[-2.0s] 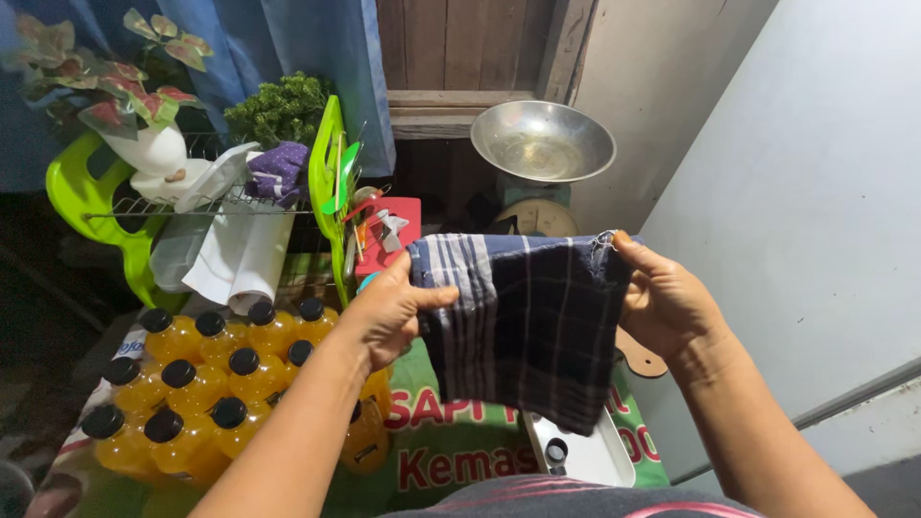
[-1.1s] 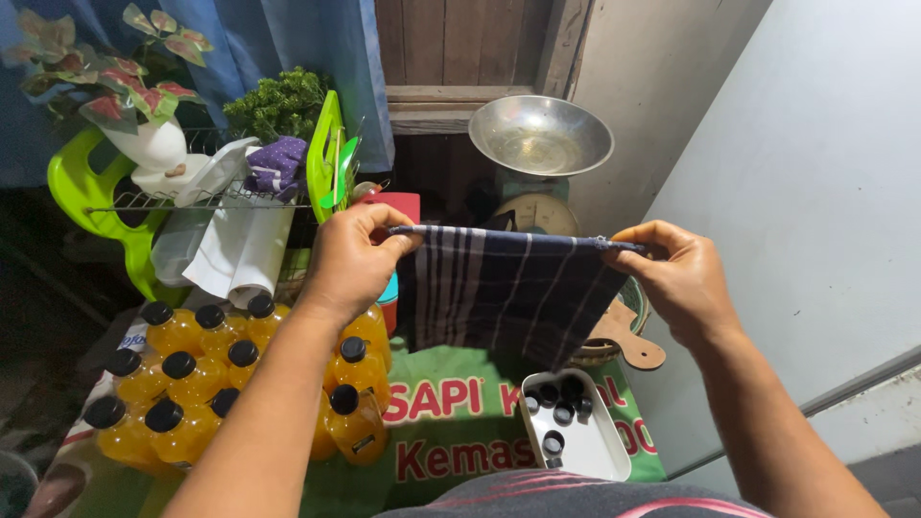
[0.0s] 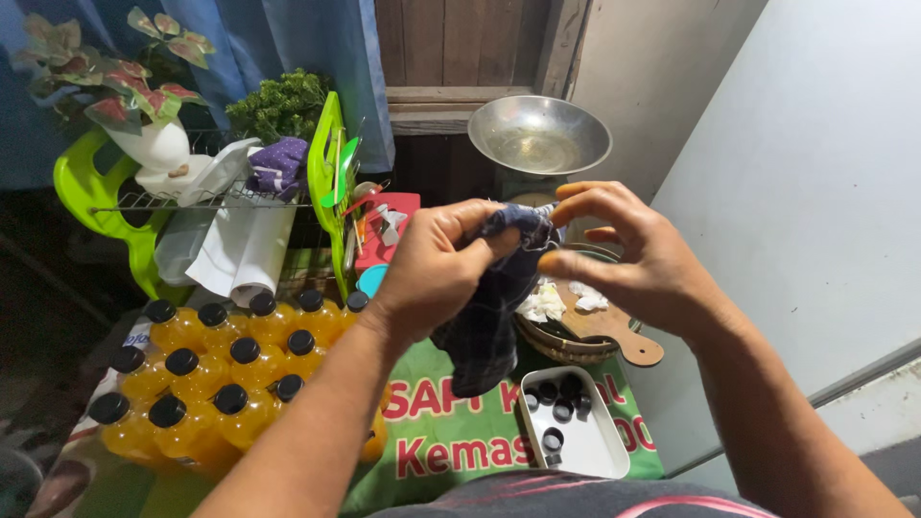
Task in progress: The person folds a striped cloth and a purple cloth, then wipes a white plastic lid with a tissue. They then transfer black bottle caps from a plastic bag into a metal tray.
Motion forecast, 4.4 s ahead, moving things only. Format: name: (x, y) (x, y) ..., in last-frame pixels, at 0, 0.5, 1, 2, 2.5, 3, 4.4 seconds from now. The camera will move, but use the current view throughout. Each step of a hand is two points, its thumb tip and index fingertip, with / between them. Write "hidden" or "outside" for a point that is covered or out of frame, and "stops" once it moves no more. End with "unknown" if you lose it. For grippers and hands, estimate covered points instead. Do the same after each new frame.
navy striped cloth: (494, 295) (527, 302) (530, 334) (506, 327) (490, 404) (463, 420) (383, 254)
left hand: (515, 238)/(534, 228) (480, 230)/(497, 217) (497, 306)/(518, 302) (490, 304)/(482, 287) (474, 381)/(478, 364) (450, 418)/(448, 412) (286, 327)/(292, 321)
right hand: (548, 268)/(549, 227) (593, 221)/(593, 203) (612, 211)/(561, 213) (543, 310)/(537, 292) (514, 365)/(497, 367) (488, 368)/(472, 370) (397, 244)/(392, 244)

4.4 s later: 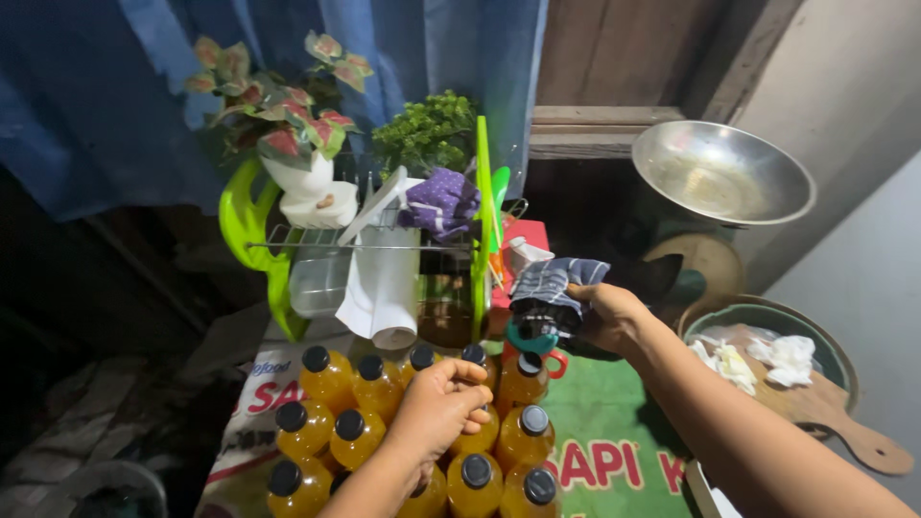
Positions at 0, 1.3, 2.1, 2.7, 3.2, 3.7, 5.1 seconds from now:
navy striped cloth: (551, 295) (545, 324) (635, 357) stops
purple dotted cloth: (440, 201) (446, 195) (642, 396) (733, 331) (679, 420) (782, 350) (685, 389)
left hand: (489, 391)/(487, 380) (457, 228)/(456, 206) (670, 214)/(668, 149) (657, 288)/(655, 275) (763, 310)/(753, 304) (684, 400)/(699, 392) (624, 367)/(642, 338)
right hand: (569, 286)/(559, 284) (582, 319)/(574, 306) (701, 276)/(684, 272) (818, 241)/(837, 241) (747, 380)/(707, 299) outside/(873, 232) (702, 345)/(686, 328)

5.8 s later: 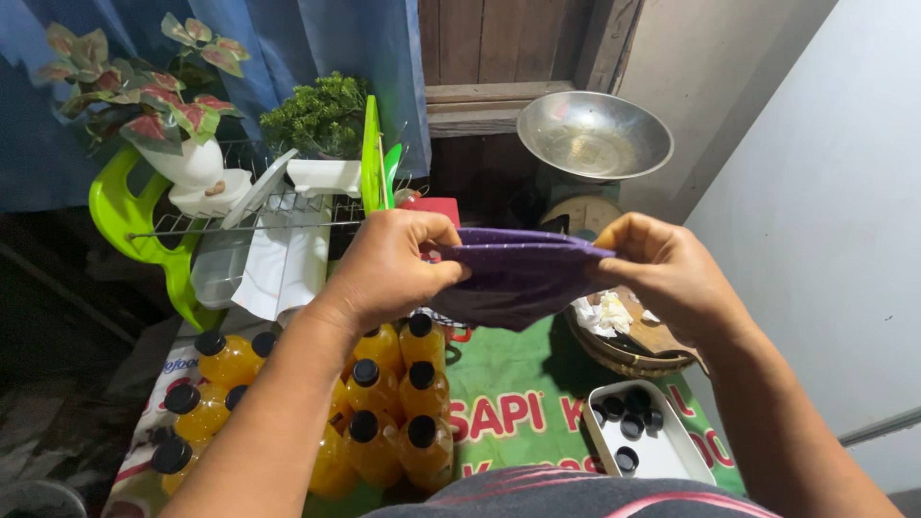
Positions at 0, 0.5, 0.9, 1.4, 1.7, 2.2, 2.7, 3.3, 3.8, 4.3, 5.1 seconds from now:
purple dotted cloth: (515, 273) (499, 325) (513, 319) (501, 298) (518, 312) (535, 374) (515, 393) (438, 259) (432, 286) (410, 286) (410, 286)
white plastic lid: (260, 189) (260, 189) (260, 189) (260, 189) (260, 189) (260, 189) (260, 189) (260, 189) (260, 189) (278, 186) (237, 229)
left hand: (463, 274)/(458, 261) (455, 259)/(461, 219) (456, 259)/(483, 245) (509, 259)/(527, 231) (512, 266)/(496, 196) (536, 347)/(549, 341) (495, 355)/(504, 345) (378, 373)/(383, 372) (296, 279)/(309, 281) (257, 204)/(285, 205) (235, 268)/(242, 267)
right hand: (598, 262)/(593, 254) (599, 273)/(589, 252) (566, 251)/(567, 228) (532, 258)/(541, 205) (538, 271)/(522, 224) (549, 301)/(532, 247) (517, 375)/(495, 354) (441, 282)/(445, 258) (429, 276)/(438, 281) (380, 303)/(378, 311) (334, 226)/(338, 234)

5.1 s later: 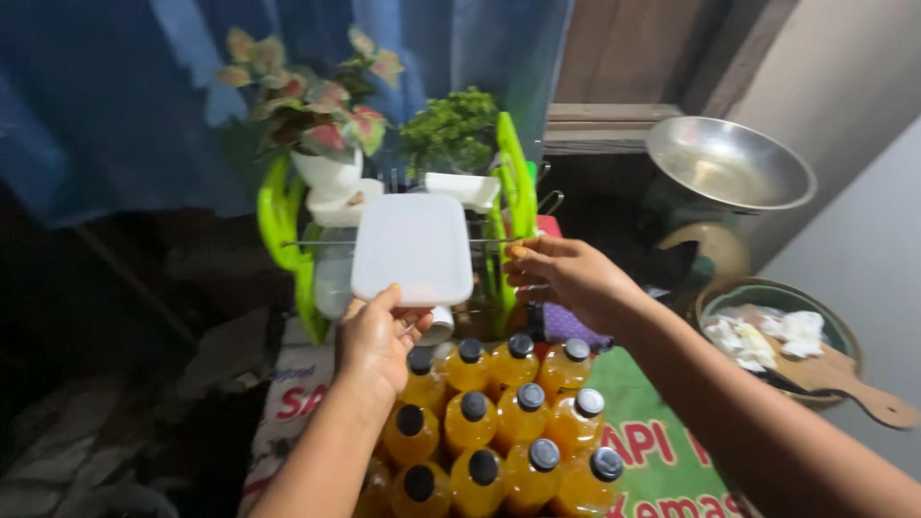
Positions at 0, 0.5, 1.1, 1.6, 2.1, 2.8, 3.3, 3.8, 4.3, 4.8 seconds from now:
white plastic lid: (412, 249) (399, 259) (394, 246) (396, 248) (391, 248) (391, 250) (402, 250) (393, 250) (386, 253) (382, 258)
left hand: (395, 287)/(396, 285) (378, 286)/(381, 285) (375, 274)/(376, 275) (375, 274)/(377, 276) (370, 275)/(371, 279) (370, 276)/(373, 278) (380, 278)/(383, 277) (371, 276)/(374, 278) (367, 278)/(369, 281) (362, 280)/(366, 280)
right hand: (517, 251)/(506, 258) (455, 225)/(465, 199) (470, 209)/(464, 186) (463, 201)/(459, 198) (462, 203)/(459, 204) (468, 204)/(456, 198) (473, 218)/(467, 215) (464, 219)/(460, 200) (456, 209)/(461, 212) (456, 208)/(453, 207)

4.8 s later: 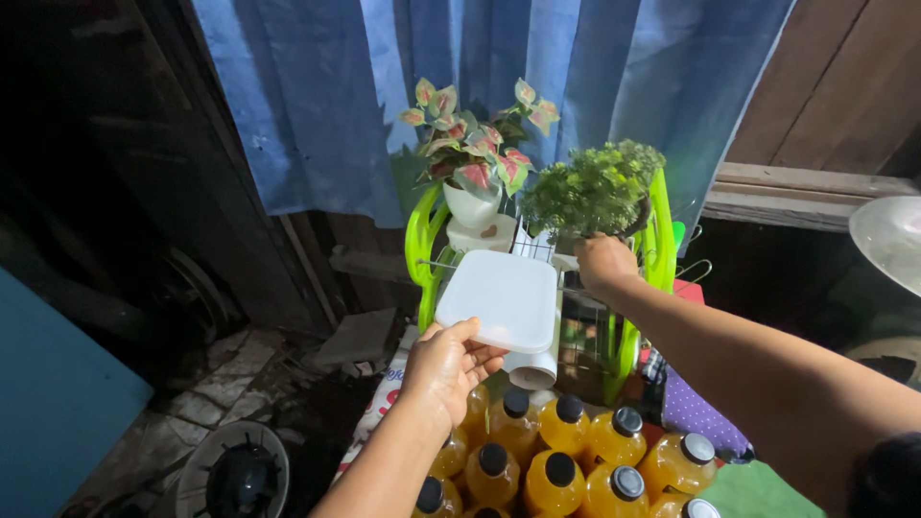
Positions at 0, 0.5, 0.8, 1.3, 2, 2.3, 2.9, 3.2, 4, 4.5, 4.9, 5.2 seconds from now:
white plastic lid: (498, 301) (497, 302) (497, 299) (504, 299) (508, 296) (512, 301) (581, 333) (656, 383) outside outside outside outside
left hand: (474, 318)/(477, 317) (473, 320)/(475, 319) (472, 318)/(474, 319) (479, 317)/(482, 319) (482, 314)/(484, 315) (487, 318)/(490, 319) (548, 369)/(549, 361) (652, 425)/(661, 411) outside outside outside outside
right hand: (584, 258)/(582, 255) (598, 259)/(586, 251) (593, 261)/(582, 254) (608, 264)/(597, 258) (604, 249)/(598, 249) (609, 260)/(599, 247) (646, 370)/(627, 364) (731, 447)/(709, 428) outside outside/(910, 480) outside outside

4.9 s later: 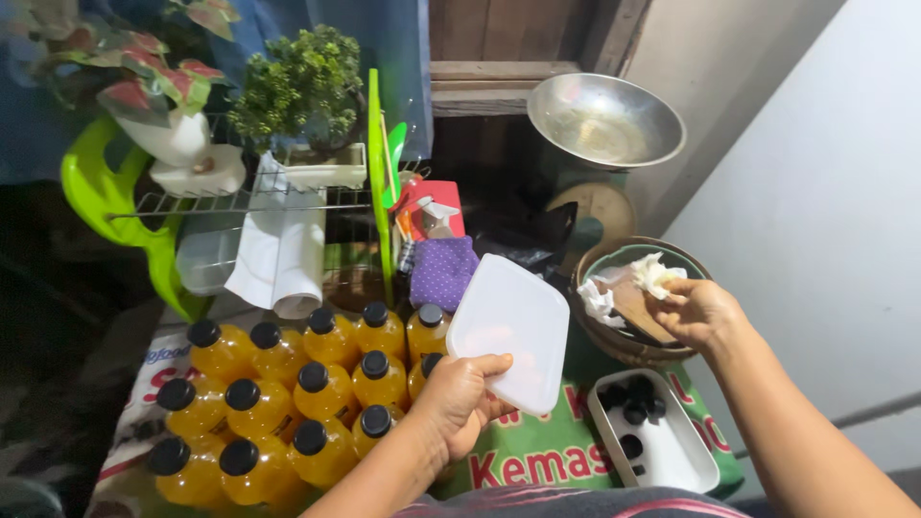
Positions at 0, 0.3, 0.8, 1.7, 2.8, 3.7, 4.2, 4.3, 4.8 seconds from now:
white plastic lid: (509, 332) (540, 335) (628, 293) (649, 358) (667, 367) (629, 379) (618, 378) (625, 379) (677, 367)
crumpled stained tissue: (656, 275) (566, 314) (677, 347) (707, 343) (664, 279) (694, 289) (706, 309) (705, 298) (715, 298)
left hand: (507, 357)/(516, 345) (539, 358)/(547, 338) (642, 373)/(639, 334) (674, 422)/(662, 369) (676, 412)/(649, 369) (630, 367)/(624, 314) (614, 372)/(619, 307) (623, 369)/(624, 308) (673, 359)/(654, 308)
right hand: (659, 280)/(651, 274) (595, 314)/(576, 286) (628, 374)/(609, 334) (656, 346)/(635, 323) (622, 270)/(603, 262) (641, 278)/(624, 268) (650, 306)/(634, 285) (649, 287)/(632, 272) (649, 275)/(629, 267)

